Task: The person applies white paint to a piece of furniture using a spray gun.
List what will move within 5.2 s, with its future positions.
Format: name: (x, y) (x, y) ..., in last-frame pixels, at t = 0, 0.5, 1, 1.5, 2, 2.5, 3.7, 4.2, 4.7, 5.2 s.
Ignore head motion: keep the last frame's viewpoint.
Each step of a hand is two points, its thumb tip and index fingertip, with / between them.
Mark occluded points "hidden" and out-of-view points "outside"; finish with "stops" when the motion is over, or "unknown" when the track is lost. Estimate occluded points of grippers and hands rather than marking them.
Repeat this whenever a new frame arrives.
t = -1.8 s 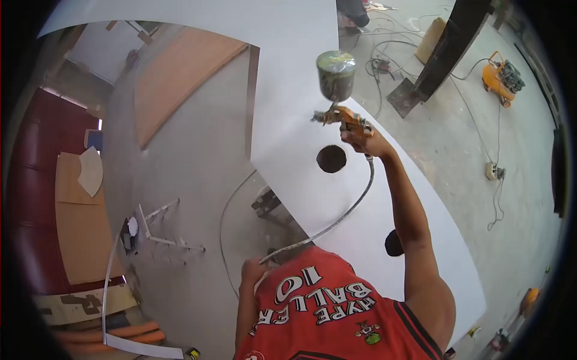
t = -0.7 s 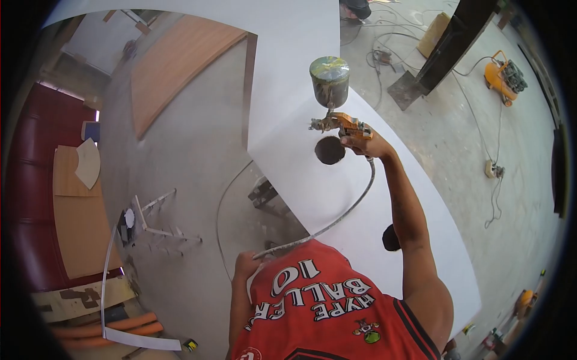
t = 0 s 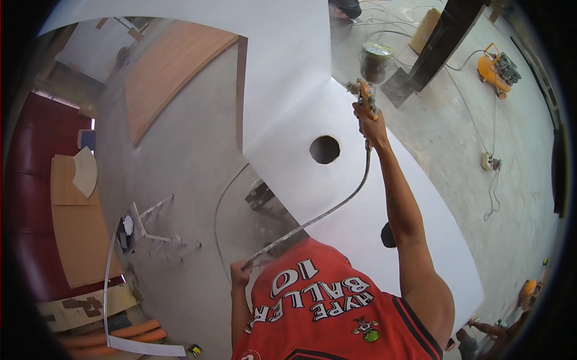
orange spray gun with metal paint cup: (368, 88) (322, 115) (366, 93) (302, 137) (367, 99) (300, 139) (287, 149) (324, 125) (367, 102) (298, 158)
paint-stained air hose: (323, 215) (316, 230) (310, 210) (307, 242) (304, 215) (296, 244) (288, 249) (293, 237) (297, 220) (277, 259)
left hand: (251, 262)/(248, 270) (240, 269)/(238, 270) (237, 267)/(237, 270) (232, 269)/(232, 274) (233, 265)/(234, 273) (229, 268)/(230, 276) (224, 273)/(226, 282) (227, 273)/(228, 280) (229, 265)/(230, 276) (215, 268)/(218, 270)
right hand: (357, 104)/(359, 115) (326, 139)/(330, 142) (354, 104)/(356, 115) (309, 159)/(317, 161) (351, 109)/(354, 120) (305, 160)/(313, 165) (290, 167)/(294, 172) (317, 141)/(318, 147) (355, 108)/(355, 116) (293, 175)/(301, 182)

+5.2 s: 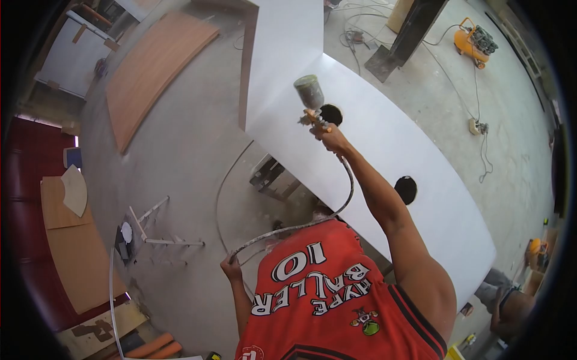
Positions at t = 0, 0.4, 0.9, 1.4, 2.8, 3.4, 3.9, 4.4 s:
orange spray gun with metal paint cup: (314, 115) (269, 155) (307, 179) (340, 267) (216, 237) (126, 202) (109, 148) (110, 151)
paint-stained air hose: (304, 226) (274, 249) (263, 250) (286, 258) (182, 248) (124, 229) hidden hidden
left hand: (233, 254)/(236, 256) (217, 275)/(219, 273) (219, 268)/(220, 272) (258, 257)/(253, 254) (192, 219)/(206, 221) (115, 195)/(127, 196) (95, 149)/(108, 139) (112, 146)/(114, 140)
right hand: (311, 132)/(320, 139) (274, 173)/(281, 180) (294, 193)/(296, 197) (320, 276)/(322, 274) (205, 255)/(210, 248) (127, 221)/(131, 214) (111, 168)/(113, 165) (102, 169)/(106, 159)

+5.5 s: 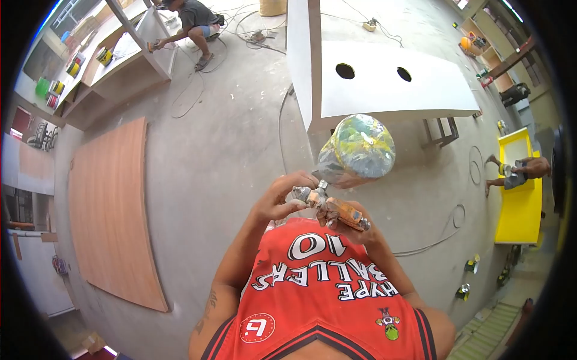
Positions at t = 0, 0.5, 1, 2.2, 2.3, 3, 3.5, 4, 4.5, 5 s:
orange spray gun with metal paint cup: (329, 189) (439, 102) (343, 132) (352, 124) (355, 113) (379, 38) (359, 84) (347, 129) (361, 65) (362, 40)
paint-stained air hose: hidden (339, 202) (295, 218) (298, 207) (299, 201) (307, 160) (309, 191) (306, 219) (306, 178) (301, 161)
left hand: (305, 208)/(312, 191) (293, 227)/(289, 227) (229, 239)/(226, 247) (239, 236)/(234, 245) (240, 235)/(235, 244) (255, 225)/(249, 233) (242, 226)/(238, 235) (241, 229)/(235, 238) (249, 228)/(243, 235) (252, 225)/(247, 235)
right hand: (327, 225)/(320, 212) (411, 117)/(405, 115) (333, 142)/(334, 149) (340, 135)/(340, 144) (343, 124)/(343, 133) (363, 47)/(357, 52) (347, 97)/(348, 110) (340, 143)/(342, 152) (347, 77)/(346, 90) (346, 48)/(340, 58)

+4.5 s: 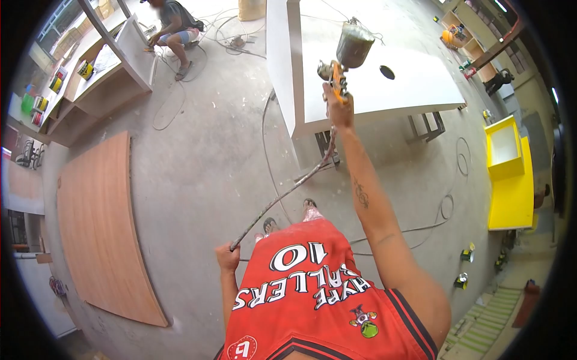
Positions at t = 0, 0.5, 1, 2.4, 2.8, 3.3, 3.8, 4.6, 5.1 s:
orange spray gun with metal paint cup: (340, 72) (340, 46) (400, 47) (350, 39) (348, 38) (480, 27) (509, 33) (355, 34) (481, 26)
paint-stained air hose: (288, 192) (283, 176) (288, 171) (291, 182) (290, 178) (312, 161) (321, 158) (305, 187) (318, 157)
left hand: (237, 242)/(232, 250) (239, 239)/(236, 250) (241, 235)/(236, 245) (235, 240)/(230, 250) (237, 242)/(232, 252) (250, 234)/(245, 244) (252, 232)/(244, 243) (244, 240)/(240, 247) (253, 233)/(247, 243)
right hand: (325, 86)/(325, 99) (323, 56)/(318, 66) (368, 57)/(362, 68) (333, 54)/(330, 70) (331, 52)/(327, 67) (443, 26)/(431, 37) (476, 23)/(460, 30) (344, 48)/(339, 63) (452, 23)/(436, 30)

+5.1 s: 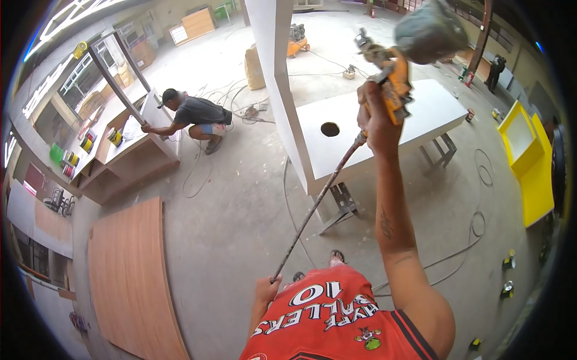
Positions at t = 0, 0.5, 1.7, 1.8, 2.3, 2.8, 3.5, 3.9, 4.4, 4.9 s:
orange spray gun with metal paint cup: (397, 67) (405, 174) (454, 169) (450, 157) (427, 106) (436, 95) (433, 96) (433, 96) (436, 91) (431, 91)
paint-stained air hose: (316, 205) (346, 266) (449, 184) (448, 175) hidden hidden hidden hidden hidden (450, 104)
left hand: (280, 276)/(276, 285) (298, 284)/(293, 283) (443, 162)/(446, 178) (440, 152)/(442, 166) (417, 109)/(414, 114) (427, 92)/(431, 99) (425, 97)/(425, 104) (427, 96)/(425, 103) (428, 88)/(431, 94) (433, 103)/(426, 100)
right hand: (371, 82)/(364, 92) (394, 201)/(385, 196) (459, 184)/(455, 179) (455, 172)/(450, 167) (444, 111)/(440, 110) (446, 102)/(441, 100) (449, 99)/(446, 100) (448, 101)/(446, 101) (446, 98)/(443, 96) (441, 99)/(439, 100)

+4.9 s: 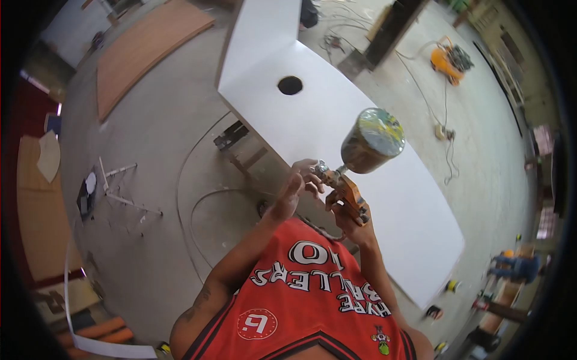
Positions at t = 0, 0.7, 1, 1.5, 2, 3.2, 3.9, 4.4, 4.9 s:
orange spray gun with metal paint cup: (343, 175) (250, 162) (236, 165) (265, 111) (311, 36) (291, 55) (298, 54) (276, 66) (317, 48)
paint-stained air hose: (326, 236) (238, 190) (226, 189) (238, 194) (282, 195) (287, 143) (289, 135) (282, 149) (293, 126)
left hand: (291, 172)/(315, 166) (214, 163)/(235, 161) (206, 175)/(223, 162) (284, 201)/(297, 182) (217, 248)/(215, 248) (244, 247)/(239, 257) (237, 225)/(234, 233) (228, 237)/(226, 249) (254, 204)/(245, 211)
right hand: (333, 207)/(331, 202) (253, 194)/(251, 189) (240, 198)/(242, 191) (245, 167)/(256, 149) (309, 69)/(305, 72) (285, 65)/(290, 72) (295, 66)/(299, 72) (277, 80)/(281, 83) (313, 57)/(318, 62)

